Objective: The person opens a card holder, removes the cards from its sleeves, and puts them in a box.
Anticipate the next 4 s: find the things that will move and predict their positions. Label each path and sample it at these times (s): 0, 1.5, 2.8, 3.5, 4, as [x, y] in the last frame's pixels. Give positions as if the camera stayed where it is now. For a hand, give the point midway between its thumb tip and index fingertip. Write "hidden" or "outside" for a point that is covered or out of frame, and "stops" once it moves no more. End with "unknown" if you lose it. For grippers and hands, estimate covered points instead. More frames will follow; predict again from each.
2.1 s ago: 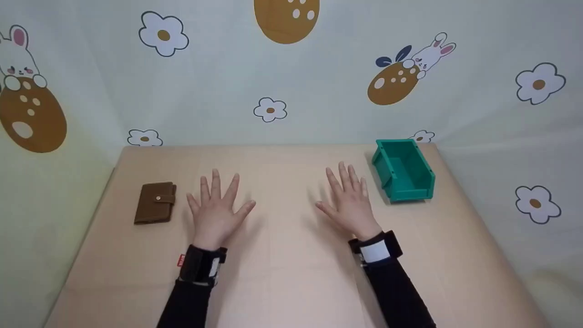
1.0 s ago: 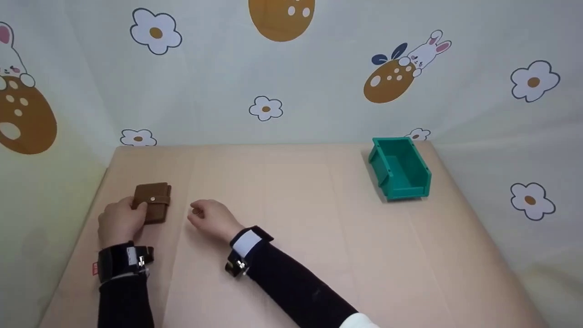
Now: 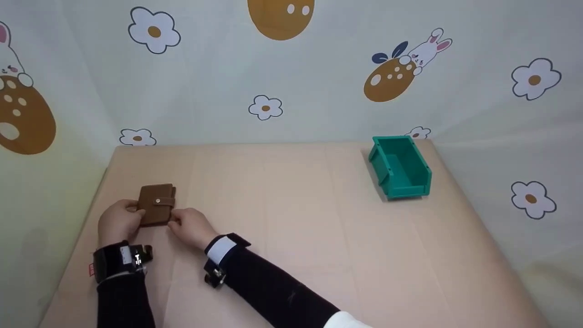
brown leather card holder: [156, 204] [170, 204] [279, 191] [286, 197] [285, 198]
left hand: [135, 211] [151, 213] [262, 197] [270, 204] [269, 205]
right hand: [168, 227] [184, 212] [291, 198] [297, 204] [297, 207]

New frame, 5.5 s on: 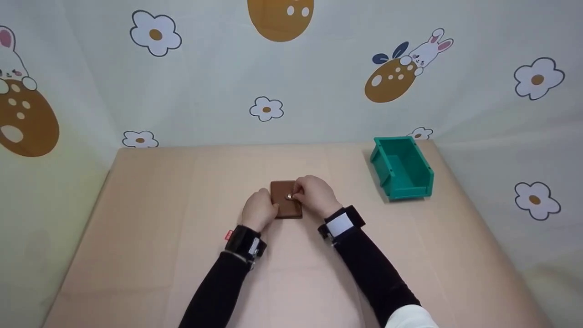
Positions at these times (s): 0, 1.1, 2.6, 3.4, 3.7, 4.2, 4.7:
left hand: [270, 206] [269, 207] [270, 208] [270, 208] [270, 208] [270, 207] [289, 207]
right hand: [291, 197] [290, 199] [306, 189] [315, 199] stops

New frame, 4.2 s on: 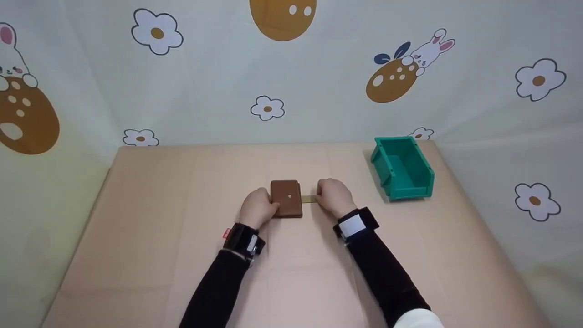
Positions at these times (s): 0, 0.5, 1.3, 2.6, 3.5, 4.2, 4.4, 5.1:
brown leather card holder: [287, 199] [287, 195] [287, 194] [277, 198] stops
left hand: [270, 207] [290, 207] [294, 208] [246, 204] [238, 210] [243, 209] stops
right hand: [316, 199] [316, 198] [316, 198] [315, 199] [316, 198] [316, 198] [313, 195] [293, 191]

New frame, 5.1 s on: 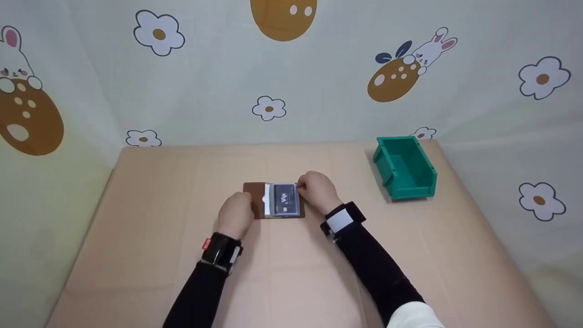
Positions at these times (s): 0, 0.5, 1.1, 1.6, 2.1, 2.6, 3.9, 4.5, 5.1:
left hand: [245, 210] [245, 210] [245, 209] [246, 209] [257, 203] [266, 203] [269, 205] [269, 205] [265, 203]

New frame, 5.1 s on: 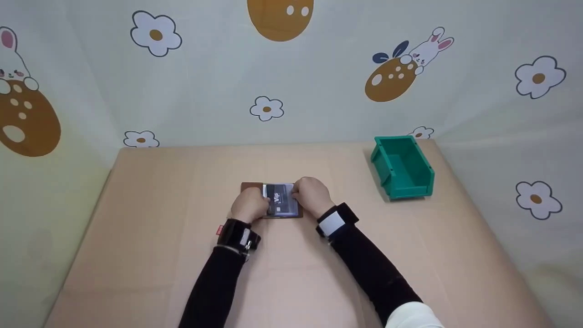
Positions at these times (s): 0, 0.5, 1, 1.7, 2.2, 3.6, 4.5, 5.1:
black VIP card: [277, 199] [276, 199] [271, 198] [266, 196] [267, 193] [278, 188] [280, 187] [283, 186]
left hand: [263, 204] [260, 204] [254, 204] [249, 201] [253, 199] [262, 196] [265, 195] [267, 194]

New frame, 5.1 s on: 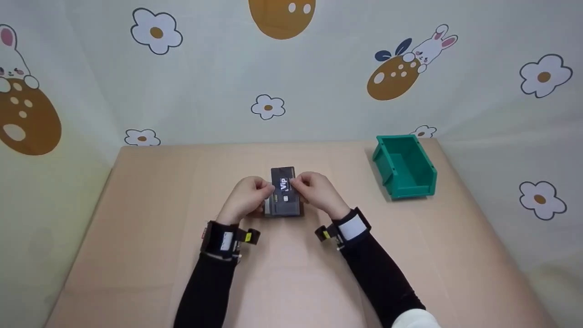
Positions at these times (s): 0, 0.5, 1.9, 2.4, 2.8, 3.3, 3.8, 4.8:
black VIP card: [284, 185] [295, 181] [386, 161] [406, 160] [410, 162] [401, 169] stops
left hand: [268, 193] [259, 192] [242, 206] stops
right hand: [290, 188] [301, 184] [392, 164] [413, 162] [420, 163] [416, 166] [413, 163] [332, 179]

